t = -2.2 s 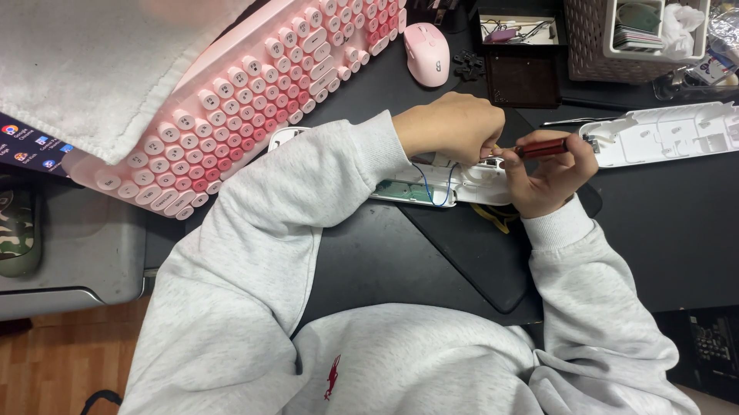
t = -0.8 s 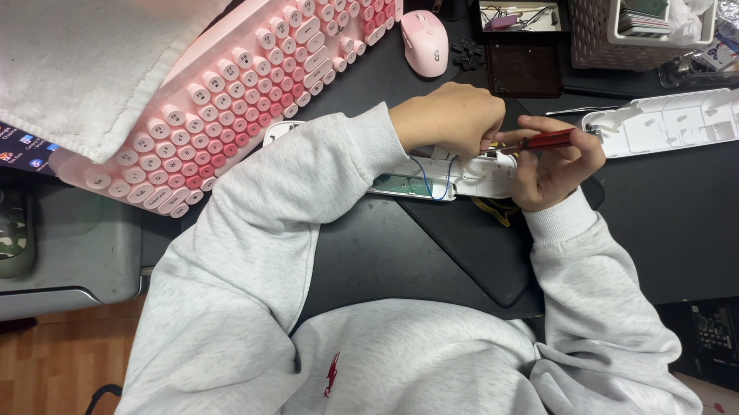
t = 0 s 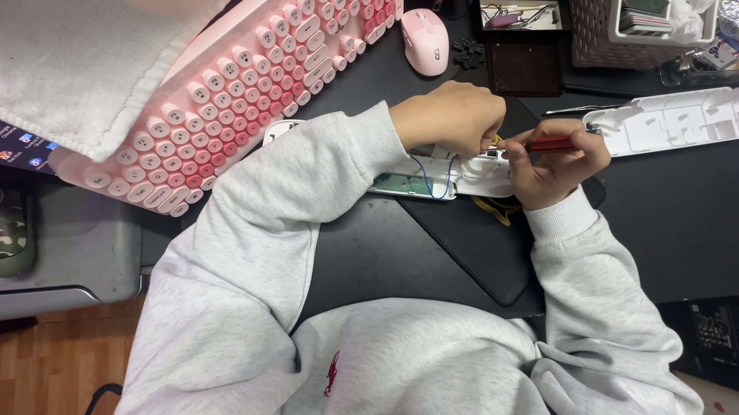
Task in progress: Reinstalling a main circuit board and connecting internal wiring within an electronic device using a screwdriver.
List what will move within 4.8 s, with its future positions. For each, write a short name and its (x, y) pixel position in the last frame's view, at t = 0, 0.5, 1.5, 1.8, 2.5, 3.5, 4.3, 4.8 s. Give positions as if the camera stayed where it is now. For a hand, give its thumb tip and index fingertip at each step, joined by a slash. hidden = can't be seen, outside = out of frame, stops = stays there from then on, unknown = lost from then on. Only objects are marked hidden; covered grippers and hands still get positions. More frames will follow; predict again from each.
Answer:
right hand: (516, 141)/(577, 132) (525, 138)/(587, 114) (530, 142)/(587, 118) (525, 140)/(586, 117) (513, 139)/(580, 128) (529, 147)/(581, 131) (514, 139)/(576, 139) (526, 141)/(585, 124)

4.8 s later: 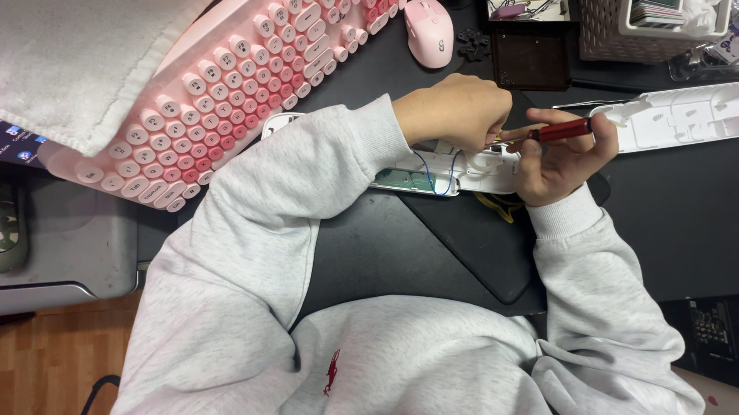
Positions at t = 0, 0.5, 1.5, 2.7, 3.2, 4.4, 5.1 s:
red-handled screwdriver: (553, 133) (551, 136) (555, 143) (553, 133) (554, 137) (568, 132) (586, 120)
left hand: (478, 136)/(480, 144) (479, 137)/(479, 145) (477, 137)/(479, 145) (481, 138)/(481, 144) (481, 137)/(479, 144) (473, 134)/(480, 145) (442, 189)/(431, 141)
right hand: (532, 137)/(595, 120) (518, 131)/(588, 125) (523, 136)/(585, 134) (536, 137)/(597, 119) (526, 133)/(588, 127) (525, 125)/(604, 121) (556, 109)/(631, 101)

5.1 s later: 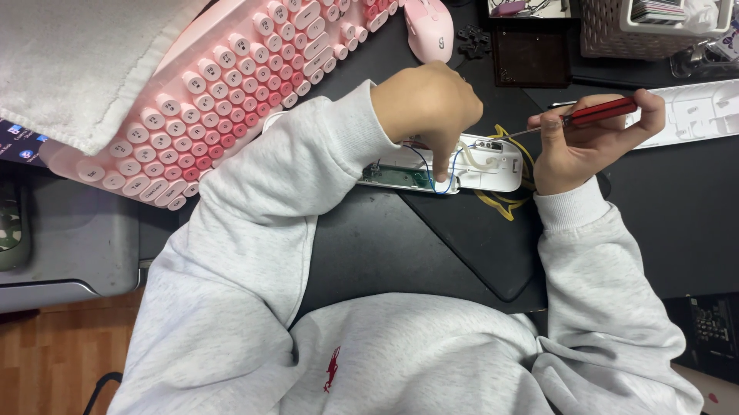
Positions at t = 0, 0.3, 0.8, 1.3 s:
red-handled screwdriver: (587, 116) (586, 116) (585, 116) (606, 115)
left hand: (442, 186)/(431, 138) (444, 194)/(427, 142) (424, 184)/(438, 142) (440, 189)/(452, 150)
right hand: (556, 105)/(632, 97) (551, 106)/(629, 96) (550, 107)/(629, 96) (595, 108)/(659, 100)

